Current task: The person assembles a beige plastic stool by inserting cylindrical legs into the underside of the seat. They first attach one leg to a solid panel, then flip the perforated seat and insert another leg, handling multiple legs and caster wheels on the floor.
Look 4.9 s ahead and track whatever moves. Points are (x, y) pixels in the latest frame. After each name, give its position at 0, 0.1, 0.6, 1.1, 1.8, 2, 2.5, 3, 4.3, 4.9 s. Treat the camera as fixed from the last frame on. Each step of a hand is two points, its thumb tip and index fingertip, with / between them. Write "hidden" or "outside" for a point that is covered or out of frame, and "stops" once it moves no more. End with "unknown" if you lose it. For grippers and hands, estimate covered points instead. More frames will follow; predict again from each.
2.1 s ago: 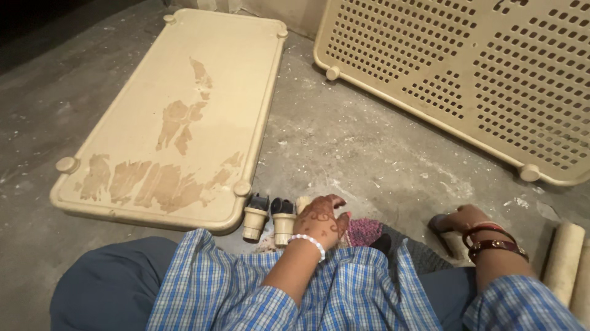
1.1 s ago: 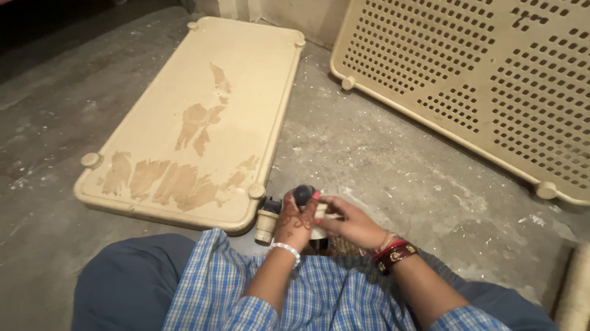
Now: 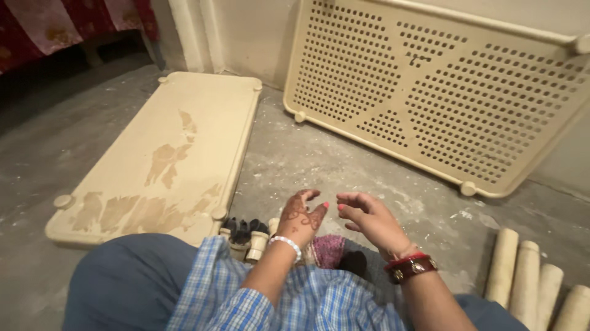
perforated beige plastic panel: (410, 87) (410, 87) (410, 87) (410, 87) (410, 87) (410, 87) (410, 87) (408, 106) (411, 108) (408, 96)
left hand: (325, 205)/(315, 193) (344, 202)/(336, 193) (392, 201)/(389, 199) (410, 223)/(403, 218) (416, 255)/(403, 220) (422, 260)/(406, 219) (415, 264)/(412, 213) (417, 261)/(416, 212) (425, 257)/(418, 210) (406, 235)/(395, 214)
right hand: (343, 209)/(339, 199) (357, 211)/(352, 200) (399, 193)/(395, 184) (445, 205)/(440, 200) (467, 215)/(460, 215) (464, 218)/(459, 221) (460, 205)/(471, 209) (470, 183)/(472, 192) (476, 204)/(475, 207) (467, 207)/(467, 209)

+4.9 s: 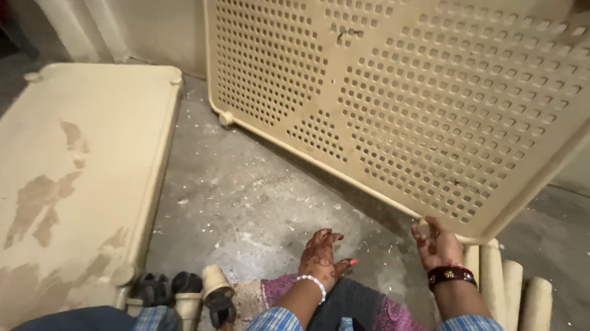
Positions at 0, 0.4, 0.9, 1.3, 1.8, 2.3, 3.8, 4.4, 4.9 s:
perforated beige plastic panel: (336, 83) (318, 113) (307, 132) (307, 149) (305, 168) (300, 172) (289, 176) stops
left hand: (352, 264)/(339, 235) (334, 244)/(311, 228) (301, 221)/(283, 231) (285, 221)/(283, 227) (289, 233)/(285, 238) (287, 241)/(281, 246) (272, 234)/(272, 234) (268, 237)/(270, 232) (218, 218)/(221, 216)
right hand: (429, 218)/(430, 219) (439, 238)/(432, 240) (433, 261)/(426, 263) (439, 275)/(432, 276) (443, 275)/(434, 281) (437, 268)/(428, 274) (396, 280)/(389, 295) (390, 271)/(399, 277) (321, 257)/(322, 253)

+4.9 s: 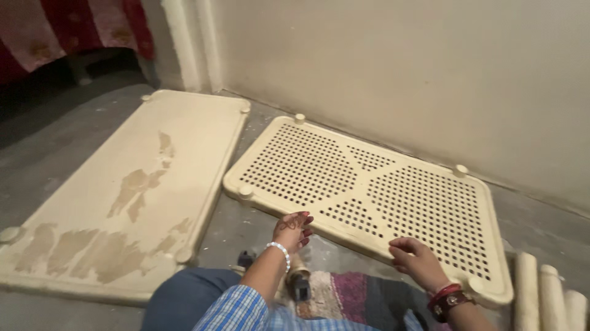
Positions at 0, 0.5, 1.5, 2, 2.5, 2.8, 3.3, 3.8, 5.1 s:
perforated beige plastic panel: (362, 184) (362, 184) (362, 184) (362, 184) (364, 187) (365, 188) (360, 182) (341, 187) (331, 190)
beige cylindrical plastic leg: (526, 294) (526, 294) (526, 294) (526, 294) (526, 294) (526, 294) (526, 294) (526, 294) (505, 287)
left hand: (306, 213)/(306, 214) (278, 201)/(281, 202) (339, 245)/(338, 244) (370, 271)/(366, 263) (362, 258)/(356, 242) (342, 251)/(325, 249) (333, 229)/(329, 239) (313, 237)/(312, 247) (367, 261)/(336, 242)
right hand: (392, 249)/(390, 247) (316, 245)/(313, 242) (432, 256)/(431, 253) (504, 312)/(519, 314) (451, 296)/(452, 277) (461, 292)/(462, 279) (453, 289)/(454, 274) (438, 298)/(437, 280) (478, 306)/(497, 313)

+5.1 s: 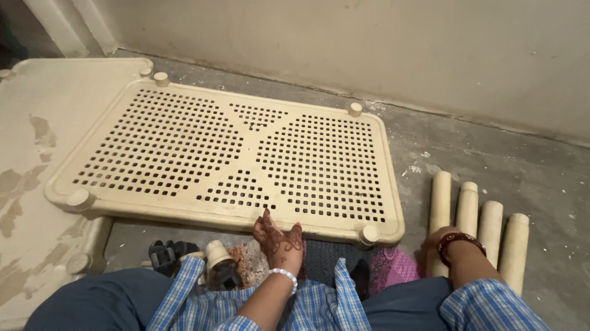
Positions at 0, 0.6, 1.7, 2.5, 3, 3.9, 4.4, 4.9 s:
perforated beige plastic panel: (250, 152) (248, 150) (248, 150) (248, 150) (249, 151) (196, 137) (160, 165) (173, 154)
beige cylindrical plastic leg: (440, 221) (437, 195) (395, 194) (469, 178) (464, 180) (480, 155) (440, 121) (457, 82)
left hand: (299, 225)/(265, 210) (308, 234)/(302, 224) (367, 210)/(365, 173) (334, 233)/(332, 237) (314, 239)/(311, 235) (256, 213)/(243, 215) (183, 198)/(172, 198) (219, 200)/(152, 178)
right hand: (418, 240)/(436, 241) (440, 199)/(443, 206) (424, 203)/(382, 185) (443, 180)/(462, 171) (441, 175)/(466, 170) (434, 163)/(473, 143) (412, 116)/(438, 90) (413, 63)/(479, 26)

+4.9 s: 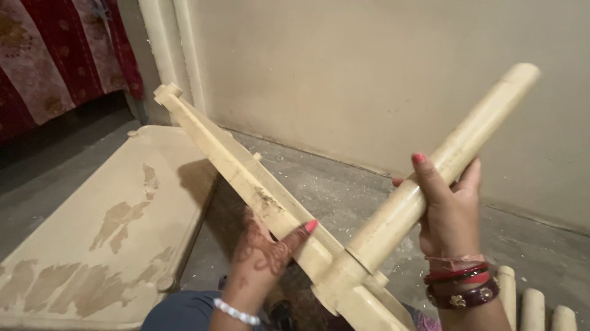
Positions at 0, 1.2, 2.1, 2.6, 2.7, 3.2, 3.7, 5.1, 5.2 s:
perforated beige plastic panel: (267, 198) (286, 192) (277, 181) (280, 186) (282, 185) (278, 186) stops
beige cylindrical plastic leg: (442, 167) (436, 153) (434, 148) (443, 156) (444, 147) (434, 151) (440, 149) (442, 152) (445, 154)
left hand: (306, 223)/(258, 210) (332, 171)/(281, 137) (371, 201)/(352, 180) (345, 175)/(328, 138) (344, 177)/(329, 140) (340, 177)/(336, 145) (338, 177)/(344, 149) (335, 178)/(310, 148) (336, 176)/(294, 145)
right hand: (419, 157)/(455, 142) (400, 150)/(469, 152) (390, 214)/(376, 166) (373, 191)/(362, 182) (372, 190)/(354, 176) (355, 187)/(349, 174) (360, 198)/(347, 180) (348, 176)/(346, 171) (349, 185)/(347, 177)

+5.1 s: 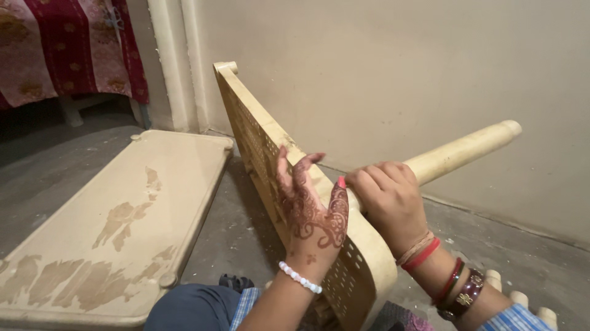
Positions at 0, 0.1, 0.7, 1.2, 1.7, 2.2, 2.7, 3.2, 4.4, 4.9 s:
left hand: (339, 185)/(316, 156) (339, 182)/(301, 153) (347, 178)/(332, 156) (344, 178)/(335, 158) (348, 181)/(337, 159) (343, 182)/(337, 161) (339, 185)/(334, 165) (345, 182)/(338, 161) (345, 184)/(339, 166) (340, 185)/(336, 168)
right hand: (350, 183)/(348, 179) (351, 191)/(349, 184) (356, 189)/(357, 179) (358, 198)/(356, 186) (373, 203)/(365, 195) (355, 190)/(357, 182) (350, 188)/(350, 173) (364, 200)/(349, 185) (370, 195)/(349, 183) (349, 190)/(348, 178)

